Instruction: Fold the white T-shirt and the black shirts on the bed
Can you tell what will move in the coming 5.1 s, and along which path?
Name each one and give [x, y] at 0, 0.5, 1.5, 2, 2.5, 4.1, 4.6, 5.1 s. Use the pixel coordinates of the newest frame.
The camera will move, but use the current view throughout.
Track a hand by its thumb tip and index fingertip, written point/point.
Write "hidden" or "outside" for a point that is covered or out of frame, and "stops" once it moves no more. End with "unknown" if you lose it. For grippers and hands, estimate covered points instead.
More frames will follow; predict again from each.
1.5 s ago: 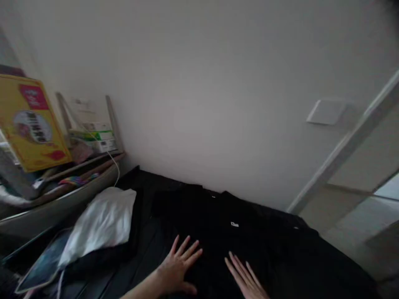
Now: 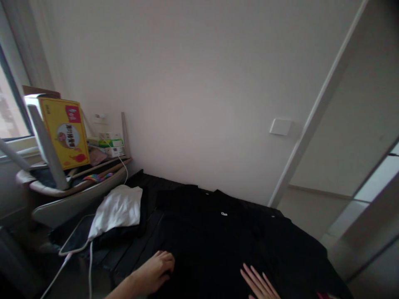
black T-shirt with small white logo: [209, 245] [210, 253] [212, 259] [222, 255] [224, 252] [218, 236] [222, 247] [225, 251]
left hand: [165, 282]/[172, 281] [163, 268]/[169, 268] [167, 210]/[165, 206] [199, 192]/[199, 186] [208, 224]/[214, 220] [194, 260]/[198, 239] unknown
right hand: [252, 297]/[241, 273] [251, 298]/[240, 274] [168, 293]/[165, 285] unknown

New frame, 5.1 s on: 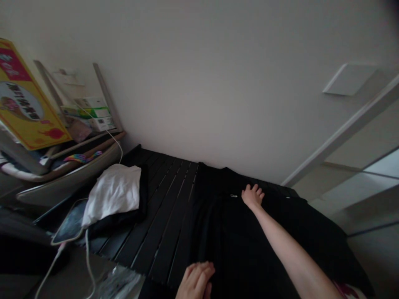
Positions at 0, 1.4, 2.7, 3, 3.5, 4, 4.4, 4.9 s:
black T-shirt with small white logo: [232, 231] [225, 230] [207, 250] [208, 253] [209, 256] [213, 236] [214, 232] [214, 229]
left hand: [206, 277]/[218, 266] [219, 268]/[223, 249] outside/[193, 287] outside/[187, 287] outside/[197, 297] [188, 252]/[189, 228] [194, 228]/[196, 219] [193, 231]/[190, 218]
right hand: [246, 192]/[249, 187] [245, 175]/[247, 175] outside/[214, 287] outside/[219, 294] outside [240, 263]/[242, 241] [245, 241]/[238, 235] [237, 240]/[243, 238]

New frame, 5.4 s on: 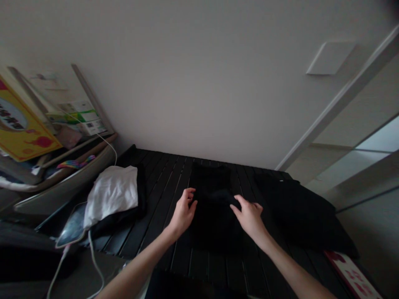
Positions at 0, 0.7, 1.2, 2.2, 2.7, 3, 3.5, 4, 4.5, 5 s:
black T-shirt with small white logo: [212, 208] [209, 198] [210, 222] [310, 216] stops
white T-shirt: [113, 193] [113, 193] [113, 193] [113, 193] [113, 193] [113, 193] [111, 193] [124, 195] [224, 232] [214, 236]
left hand: [194, 201]/[195, 192] [200, 187]/[197, 178] [198, 213]/[200, 202] [278, 207]/[281, 193] [203, 207]/[204, 198] [134, 212]/[133, 201] [134, 207]/[136, 205] [144, 184]/[145, 183] [185, 171]/[185, 170] [167, 203]/[166, 193]
right hand: [234, 205]/[232, 199] [214, 184]/[218, 177] [224, 209]/[226, 200] [307, 197]/[312, 186] [244, 217]/[249, 205] [242, 220]/[247, 207] [243, 220]/[247, 208] [242, 220]/[247, 208] [249, 223]/[248, 211] [248, 220]/[254, 209]

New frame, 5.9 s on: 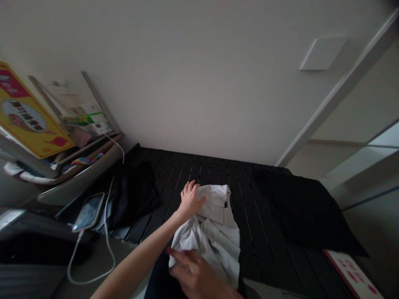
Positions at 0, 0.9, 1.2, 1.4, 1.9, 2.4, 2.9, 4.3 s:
white T-shirt: [211, 233] [219, 230] [219, 237] [218, 235] [206, 223] [209, 212] [207, 210] [215, 209]
left hand: [203, 197]/[200, 186] [186, 187]/[187, 187] [165, 187]/[164, 189] [161, 186]/[160, 188] [174, 170]/[173, 162] [186, 186]/[184, 179] [185, 177]/[181, 171] [192, 171]/[188, 165]
right hand: [180, 282]/[170, 274] [249, 213]/[250, 214] [252, 211]/[250, 210] [254, 211]/[248, 208] [230, 176]/[229, 166] [242, 203]/[235, 197] [247, 184]/[249, 179] [264, 243]/[254, 238]

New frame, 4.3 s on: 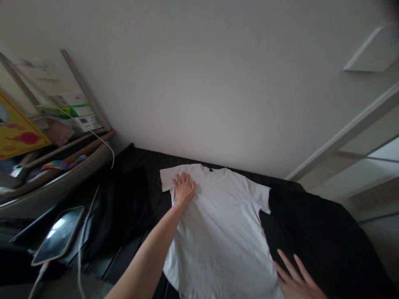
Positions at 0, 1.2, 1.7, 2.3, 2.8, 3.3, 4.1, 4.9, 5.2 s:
white T-shirt: [219, 231] [229, 234] [226, 235] [228, 234] [231, 233] [230, 233] [230, 233] [219, 235] [218, 239]
left hand: [194, 182]/[189, 175] [216, 190]/[215, 178] [213, 198]/[211, 188] [211, 198]/[209, 186] [209, 239]/[203, 225] [210, 269]/[209, 262] [228, 288]/[229, 256] [210, 294]/[216, 269] outside/[213, 284]

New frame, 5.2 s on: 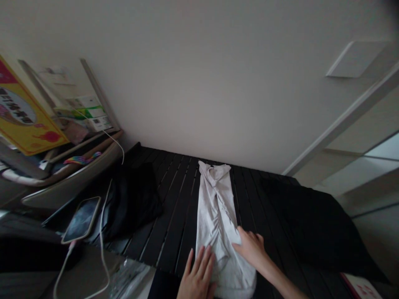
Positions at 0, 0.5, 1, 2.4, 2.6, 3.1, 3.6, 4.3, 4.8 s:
white T-shirt: [219, 226] [216, 224] [216, 242] [212, 229] [213, 241] [270, 249] [329, 224] stops
plain black shirt: [132, 199] [132, 199] [132, 199] [132, 199] [132, 199] [132, 199] [132, 199] [132, 199] [159, 215]
left hand: [208, 279]/[216, 257] [195, 284]/[212, 272] outside [205, 218]/[201, 203] [204, 229]/[204, 214] [268, 244]/[270, 223] [262, 231]/[261, 205] [161, 215]/[153, 204] [183, 225]/[185, 228]
right hand: [237, 241]/[234, 232] outside/[223, 253] outside [226, 216]/[232, 205] [228, 230]/[229, 216] [299, 236]/[286, 220] [303, 217]/[304, 205] [243, 233]/[246, 218] [244, 233]/[247, 218]

